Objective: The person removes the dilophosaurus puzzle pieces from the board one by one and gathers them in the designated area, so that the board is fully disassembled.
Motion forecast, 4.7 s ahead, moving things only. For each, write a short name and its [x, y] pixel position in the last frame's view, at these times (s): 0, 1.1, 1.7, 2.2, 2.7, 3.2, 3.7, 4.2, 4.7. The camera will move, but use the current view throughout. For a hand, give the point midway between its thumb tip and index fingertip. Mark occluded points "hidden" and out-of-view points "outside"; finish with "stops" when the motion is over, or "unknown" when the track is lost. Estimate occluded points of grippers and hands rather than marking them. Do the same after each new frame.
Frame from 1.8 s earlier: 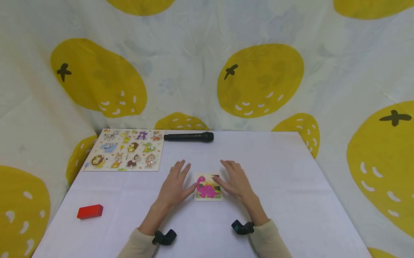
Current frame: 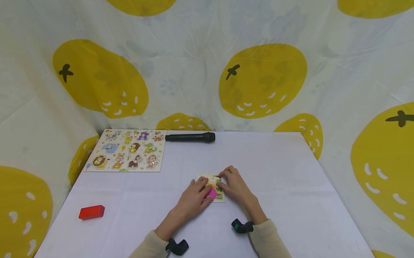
puzzle corner piece with dark leaves: [217, 179] [217, 179] [217, 179] [217, 179] [217, 178] [216, 178] [227, 166] [230, 157] [233, 152]
right hand: [222, 182] [223, 179] [223, 178] [223, 177] [221, 178] [223, 178] [233, 163] [237, 155] [241, 150]

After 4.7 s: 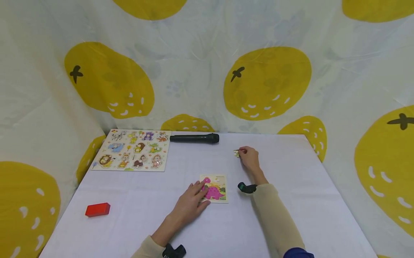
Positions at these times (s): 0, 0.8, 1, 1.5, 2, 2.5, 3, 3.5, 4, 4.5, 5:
pale puzzle piece with pink tab: [213, 180] [213, 180] [213, 180] [213, 180] [213, 180] [213, 180] [214, 180] [213, 179] [216, 170] [222, 161] [225, 156]
right hand: [244, 151] [242, 155] [239, 159] [227, 171] [222, 181] [222, 181] [221, 179] [220, 178] [224, 168] [230, 160] [233, 154]

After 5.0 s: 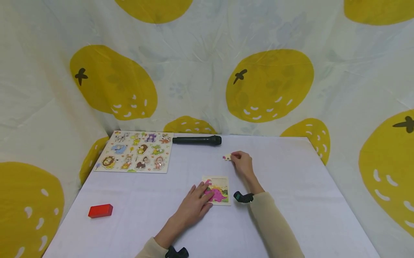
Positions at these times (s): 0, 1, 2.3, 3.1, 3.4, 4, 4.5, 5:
puzzle piece with pink dinosaur head: [208, 181] [208, 181] [208, 181] [208, 181] [208, 181] [208, 182] [208, 181] [213, 170]
right hand: [236, 156] [234, 156] [219, 180] [214, 187] [214, 186] [214, 184] [214, 183] [219, 171]

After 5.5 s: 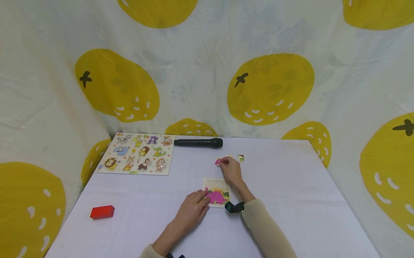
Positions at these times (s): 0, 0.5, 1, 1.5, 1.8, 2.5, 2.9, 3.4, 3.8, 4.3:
orange and green puzzle piece: [225, 193] [225, 193] [225, 193] [225, 193] [225, 193] [225, 193] [225, 193] [225, 193] [225, 192] [228, 180]
left hand: [213, 205] [214, 204] [214, 204] [214, 204] [214, 204] [220, 205] [221, 205] stops
right hand: [224, 163] [223, 163] [223, 160] [226, 160] [228, 168] [230, 192] [229, 193] [230, 192] [231, 191] [237, 179]

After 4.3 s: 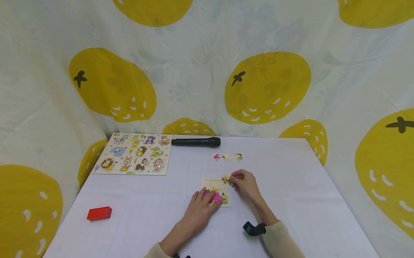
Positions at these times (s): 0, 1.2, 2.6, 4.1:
orange and green puzzle piece: [226, 179] [238, 167] stops
right hand: [235, 178] [243, 167] [224, 184] [222, 187]

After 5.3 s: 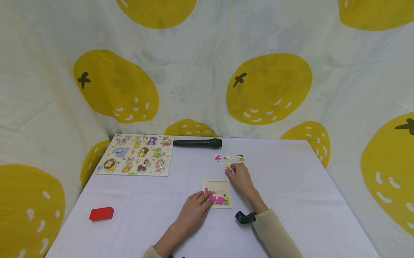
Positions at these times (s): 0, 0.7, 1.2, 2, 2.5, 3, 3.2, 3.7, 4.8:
puzzle piece with pink dinosaur neck: [208, 191] [208, 191] [208, 191] [208, 191] [208, 191] [209, 192] [209, 191] [209, 189] [219, 168]
right hand: [233, 170] [233, 168] [230, 170] [217, 186] [215, 192] [215, 191] [215, 190] [216, 187] [226, 166]

